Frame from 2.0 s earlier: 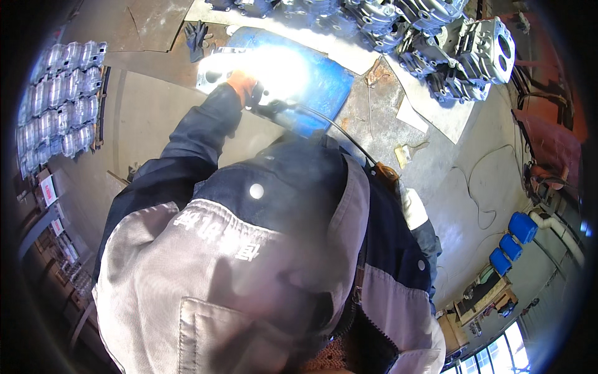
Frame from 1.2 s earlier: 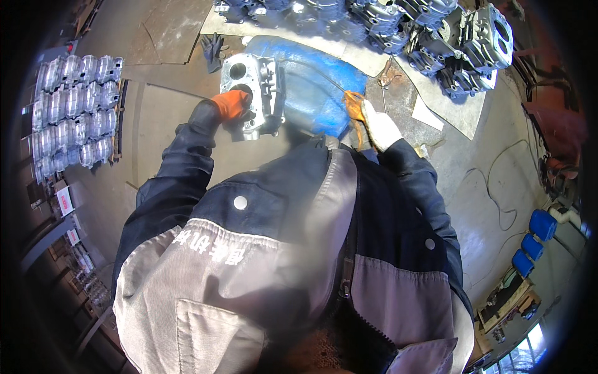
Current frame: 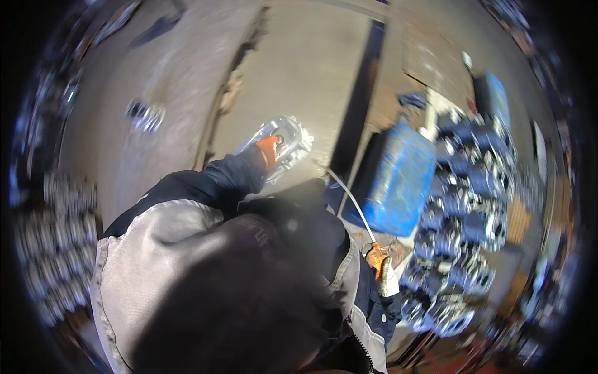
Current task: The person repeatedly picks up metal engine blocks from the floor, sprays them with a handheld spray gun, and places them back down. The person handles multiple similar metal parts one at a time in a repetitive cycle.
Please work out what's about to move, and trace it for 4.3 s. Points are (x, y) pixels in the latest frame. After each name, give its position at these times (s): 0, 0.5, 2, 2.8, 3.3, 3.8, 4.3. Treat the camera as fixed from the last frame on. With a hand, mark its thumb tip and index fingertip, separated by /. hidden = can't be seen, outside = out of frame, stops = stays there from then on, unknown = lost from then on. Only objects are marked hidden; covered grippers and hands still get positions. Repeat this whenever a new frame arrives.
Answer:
orange spray gun with long nozzle: (376, 257) (314, 185) (234, 167) (299, 213) (349, 277) (356, 317) (344, 284)
silver metal engine block: (278, 147) (174, 200) (123, 150) (123, 150) hidden hidden hidden
silver metal engine block: (484, 227) (484, 227) (484, 227) (484, 227) (484, 227) (501, 230) (488, 229)
silver metal engine block: (146, 115) (146, 115) (130, 115) (127, 117) hidden hidden hidden
left hand: (283, 153)/(279, 145) (175, 198)/(174, 198) (142, 122)/(133, 118) (190, 165)/(191, 155) (348, 130)/(350, 118) (480, 220)/(488, 213) (473, 225)/(480, 223)
right hand: (398, 256)/(383, 248) (314, 168)/(304, 174) (229, 153)/(237, 160) (296, 226)/(293, 211) (353, 290)/(350, 270) (347, 328)/(362, 309) (333, 289)/(346, 293)

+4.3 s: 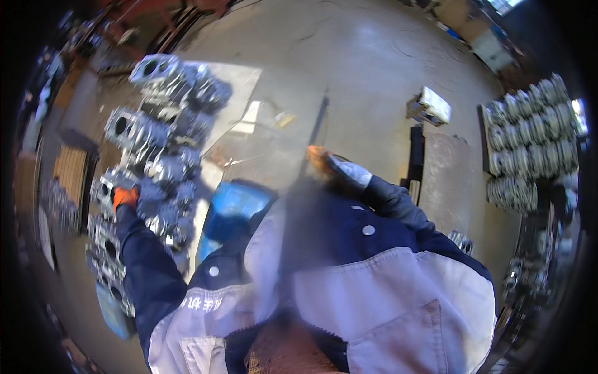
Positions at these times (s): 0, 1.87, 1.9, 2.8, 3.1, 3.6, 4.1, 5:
orange spray gun with long nozzle: (320, 159) (286, 146) (284, 147) (286, 143) (285, 143) (284, 142) (285, 143) (294, 147)
silver metal engine block: (121, 191) (228, 238) stops
left hand: (134, 188)/(124, 188) (265, 234)/(241, 240) stops
right hand: (330, 155)/(321, 151) (286, 138)/(283, 148) (285, 138)/(283, 148) (285, 132)/(281, 144) (285, 131)/(280, 144) (284, 130)/(280, 144) (283, 134)/(280, 148) (292, 135)/(288, 149)

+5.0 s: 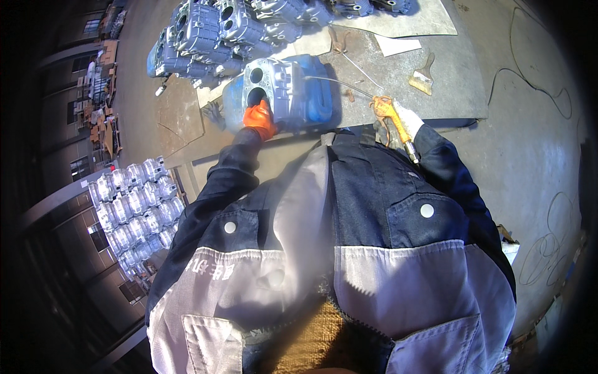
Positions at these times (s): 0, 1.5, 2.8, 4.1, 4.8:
orange spray gun with long nozzle: (383, 108) (388, 115) (395, 103) (397, 115) (404, 92)
left hand: (282, 125)/(265, 107) (281, 123)/(265, 109) (268, 106)/(261, 94) (271, 102)/(264, 93) (275, 106)/(269, 96)
right hand: (394, 98)/(377, 101) (395, 106)/(380, 108) (404, 97)/(391, 111) (412, 103)/(392, 110) (419, 88)/(394, 88)

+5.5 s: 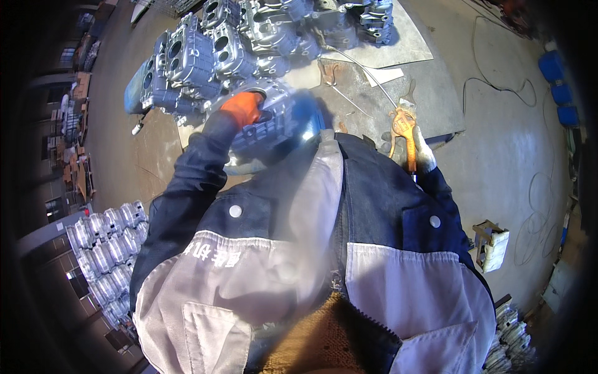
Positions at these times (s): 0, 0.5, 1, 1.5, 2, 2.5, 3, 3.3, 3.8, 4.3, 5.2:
orange spray gun with long nozzle: (404, 122) (341, 98) (411, 129) (386, 123) (395, 124) (392, 132) (390, 132) (391, 131) (391, 132) (394, 139) (393, 146)
left hand: (262, 116)/(261, 103) (300, 130)/(301, 128) (285, 134)/(285, 131) (280, 135)/(279, 132) stops
right hand: (414, 127)/(393, 121) (355, 98)/(350, 114) (424, 121)/(403, 126) (398, 115)/(382, 119) (404, 119)/(388, 124) (404, 123)/(388, 128) (402, 122)/(386, 126) (403, 123)/(387, 126) (402, 122)/(386, 126) (405, 129)/(389, 136) (403, 135)/(388, 142)

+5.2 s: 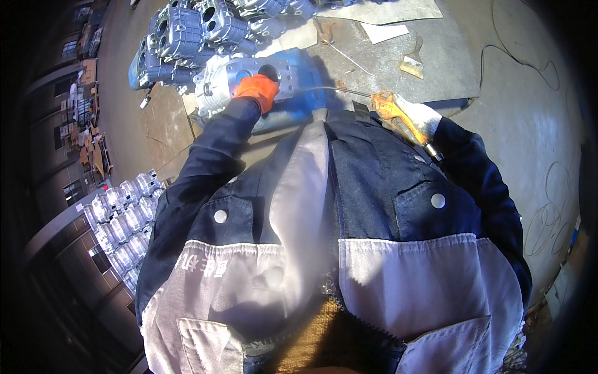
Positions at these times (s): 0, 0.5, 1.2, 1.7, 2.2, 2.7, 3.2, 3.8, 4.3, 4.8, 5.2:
orange spray gun with long nozzle: (385, 105) (408, 81) (309, 88) (394, 114) (373, 101) (371, 75) (377, 86) (335, 59) (293, 82) (291, 72) (339, 78)
silver metal engine block: (245, 86) (261, 92) (258, 92) (259, 91) (260, 92) (259, 94) (259, 94) (232, 103) (227, 117) (230, 116) (233, 113)
left hand: (265, 97)/(268, 92) (244, 81)/(243, 71) (270, 100)/(244, 91) (259, 95)/(249, 91) (253, 96)/(247, 87) (251, 96)/(245, 89) (263, 104)/(242, 96) (256, 119)/(241, 108) (228, 121)/(230, 117) (233, 118)/(234, 117) (244, 114)/(237, 113)
right hand: (396, 94)/(380, 101) (424, 80)/(404, 79) (312, 85)/(325, 95) (398, 105)/(390, 113) (387, 92)/(374, 106) (376, 68)/(368, 79) (382, 76)/(372, 86) (339, 49)/(330, 63) (291, 74)/(304, 87) (290, 70)/(297, 66) (332, 66)/(343, 77)

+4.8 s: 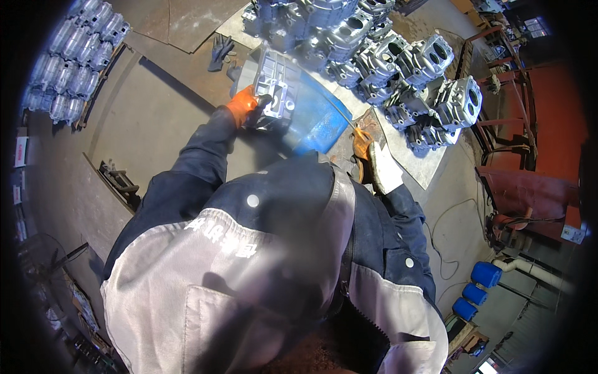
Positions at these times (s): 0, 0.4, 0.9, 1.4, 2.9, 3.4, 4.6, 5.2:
orange spray gun with long nozzle: (362, 143) (381, 184) (387, 166) (375, 192) (359, 184) (259, 223) (195, 299) (207, 297)
silver metal engine block: (267, 91) (269, 91) (295, 96) (298, 99) (210, 226) (288, 320) (223, 336) (220, 342)
left hand: (270, 97)/(265, 93) (277, 104)/(269, 94) (277, 92)/(285, 89) (292, 87)/(293, 67) (210, 230)/(207, 228) (285, 316)/(288, 318) (227, 334)/(229, 334) (229, 311)/(232, 311)
right hand: (368, 146)/(364, 142) (391, 179)/(378, 183) (397, 169)/(379, 169) (380, 196)/(365, 197) (369, 172)/(356, 179) (257, 225)/(251, 217) (186, 296)/(196, 286) (199, 299)/(206, 289)

